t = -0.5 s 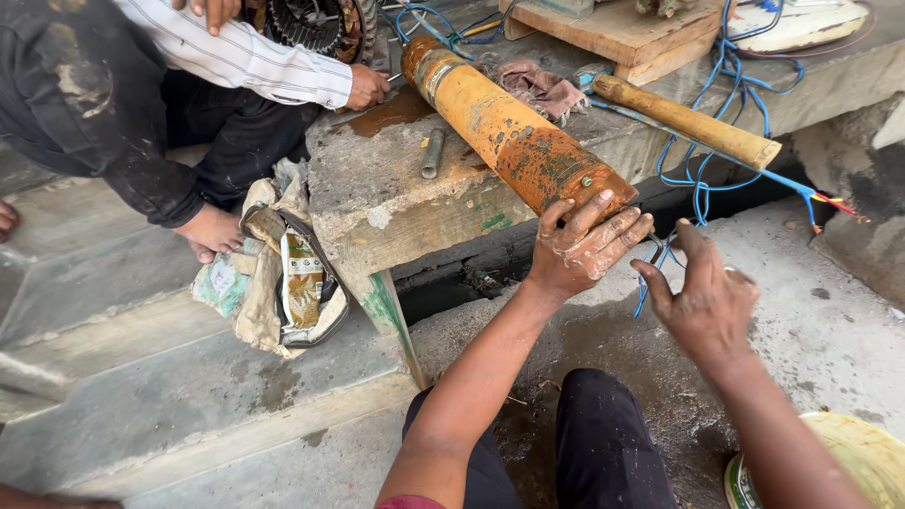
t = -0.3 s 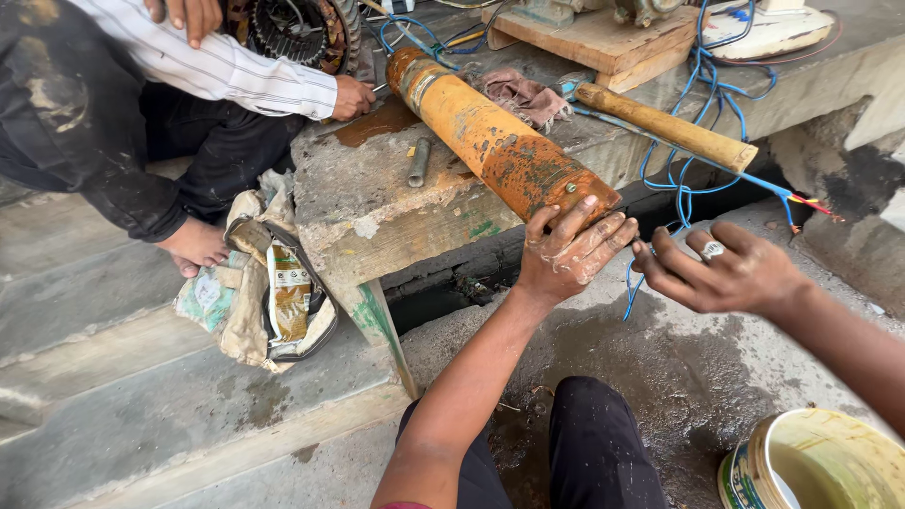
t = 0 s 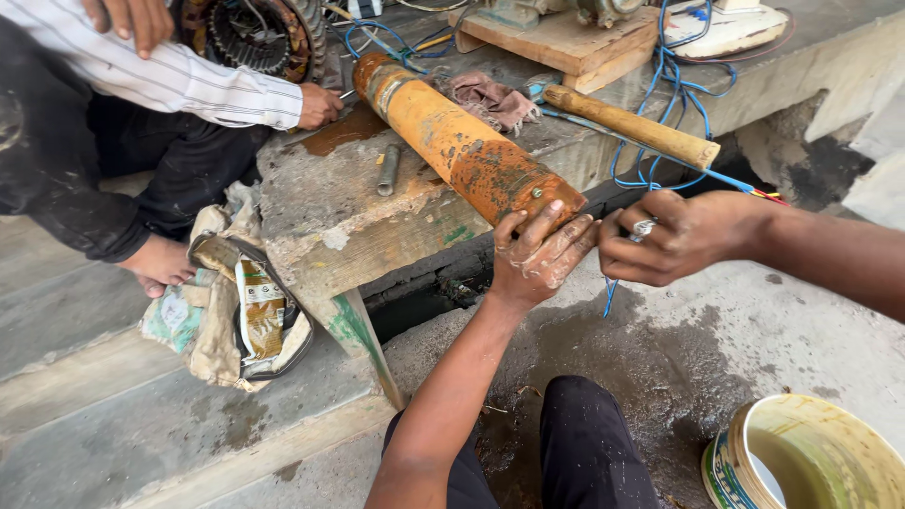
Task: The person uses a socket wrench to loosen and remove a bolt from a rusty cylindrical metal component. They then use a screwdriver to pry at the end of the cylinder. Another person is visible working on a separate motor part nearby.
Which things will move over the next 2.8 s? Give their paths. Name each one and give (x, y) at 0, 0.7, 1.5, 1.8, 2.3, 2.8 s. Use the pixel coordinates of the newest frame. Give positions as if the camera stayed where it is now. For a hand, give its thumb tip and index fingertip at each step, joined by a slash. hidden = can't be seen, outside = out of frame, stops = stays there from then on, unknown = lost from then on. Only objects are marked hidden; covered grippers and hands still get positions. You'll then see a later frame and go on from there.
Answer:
metal socket wrench: (601, 225) (607, 236) (612, 247) (614, 239) (615, 240) (605, 252)
left hand: (583, 245)/(594, 228) (587, 246)/(599, 224) (589, 242)/(600, 225) (591, 242)/(600, 227) (592, 242)/(602, 227) (603, 246)/(615, 223)
right hand: (627, 240)/(625, 236) (585, 269)/(639, 252) (605, 243)/(631, 221) (618, 242)/(656, 215) (603, 238)/(634, 250) (555, 284)/(590, 258)

